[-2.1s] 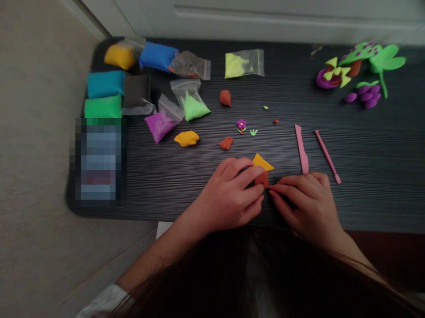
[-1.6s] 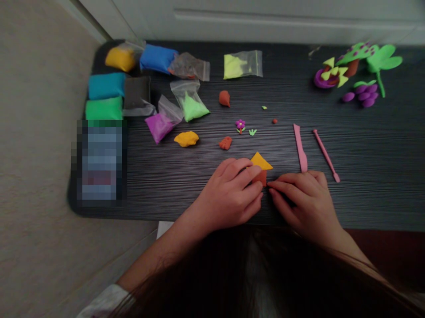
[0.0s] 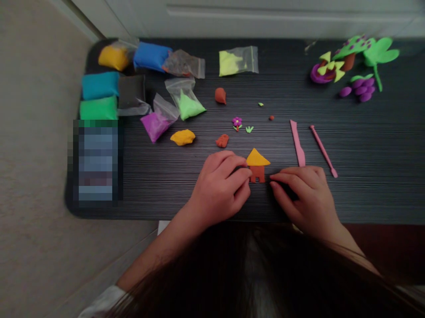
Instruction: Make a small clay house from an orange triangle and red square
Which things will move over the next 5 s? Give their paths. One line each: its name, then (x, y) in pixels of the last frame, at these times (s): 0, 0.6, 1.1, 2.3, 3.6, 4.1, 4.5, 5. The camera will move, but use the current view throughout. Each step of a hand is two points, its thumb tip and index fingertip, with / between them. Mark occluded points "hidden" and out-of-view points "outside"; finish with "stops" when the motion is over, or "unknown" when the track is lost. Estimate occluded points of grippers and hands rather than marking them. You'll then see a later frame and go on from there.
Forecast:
clay house with orange roof and red base: (257, 165) (257, 165) (257, 170) (262, 174) stops
left hand: (247, 182)/(252, 178) (252, 183)/(249, 179) (250, 184)/(247, 174) (258, 186)/(257, 174) (241, 183)/(243, 175) stops
right hand: (275, 187)/(272, 179) (276, 164)/(259, 152) (269, 166)/(255, 158) (271, 182)/(261, 167) stops

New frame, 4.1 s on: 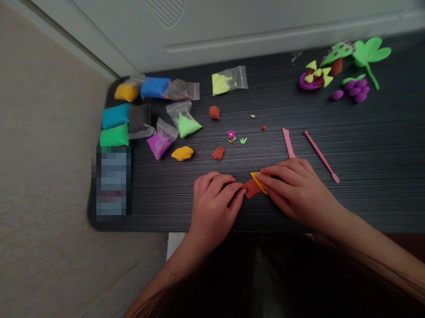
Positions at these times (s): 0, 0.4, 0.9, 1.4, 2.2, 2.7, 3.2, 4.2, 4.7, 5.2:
clay house with orange roof and red base: (256, 185) (256, 185) (256, 185) (256, 185) (256, 185) (257, 185) (255, 186) (251, 167) (244, 176) (242, 178)
left hand: (241, 193)/(243, 188) (241, 193)/(243, 187) (240, 194)/(242, 188) (234, 198)/(243, 189) (235, 202)/(247, 193) (238, 200)/(248, 192) (233, 195)/(242, 191) (244, 164)/(239, 150) (235, 171)/(235, 155) (234, 180)/(237, 165)
right hand: (268, 190)/(256, 178) (268, 191)/(256, 178) (268, 191)/(256, 178) (268, 191)/(256, 178) (268, 191)/(257, 179) (268, 191)/(257, 179) (282, 179)/(270, 166) (309, 160)/(297, 151) unknown

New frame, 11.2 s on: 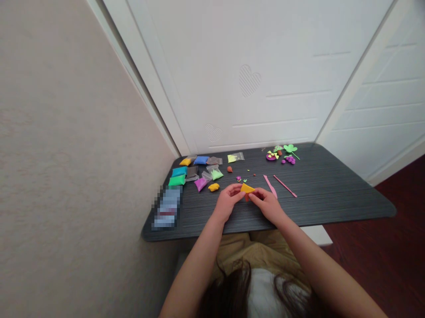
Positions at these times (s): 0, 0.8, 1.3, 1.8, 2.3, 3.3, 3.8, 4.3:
thin pink sculpting stick: (285, 186) (281, 182) (263, 178) (261, 185) stops
left hand: (245, 193)/(244, 186) (246, 195)/(244, 187) (241, 202)/(244, 197) (244, 205)/(247, 202) stops
right hand: (249, 197)/(247, 191) (282, 184)/(282, 186) (263, 185)/(261, 179) (258, 192)/(253, 184) (258, 196)/(249, 186) (253, 195)/(245, 189) unknown

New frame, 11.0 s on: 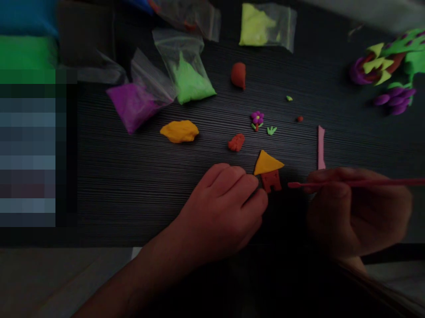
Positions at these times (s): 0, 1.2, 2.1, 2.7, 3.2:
clay house with orange roof and red base: (269, 170) (269, 172) (277, 169) (280, 169) (300, 159)
thin pink sculpting stick: (359, 183) (368, 159) stops
left hand: (259, 206)/(260, 196) (260, 191)/(261, 160) (239, 128)/(243, 119) (272, 160)/(280, 134) (308, 175)/(295, 185)
right hand: (319, 183)/(339, 169) (304, 150)/(290, 147) (292, 148)/(278, 150) (296, 164)/(290, 162) (326, 154)/(313, 129)

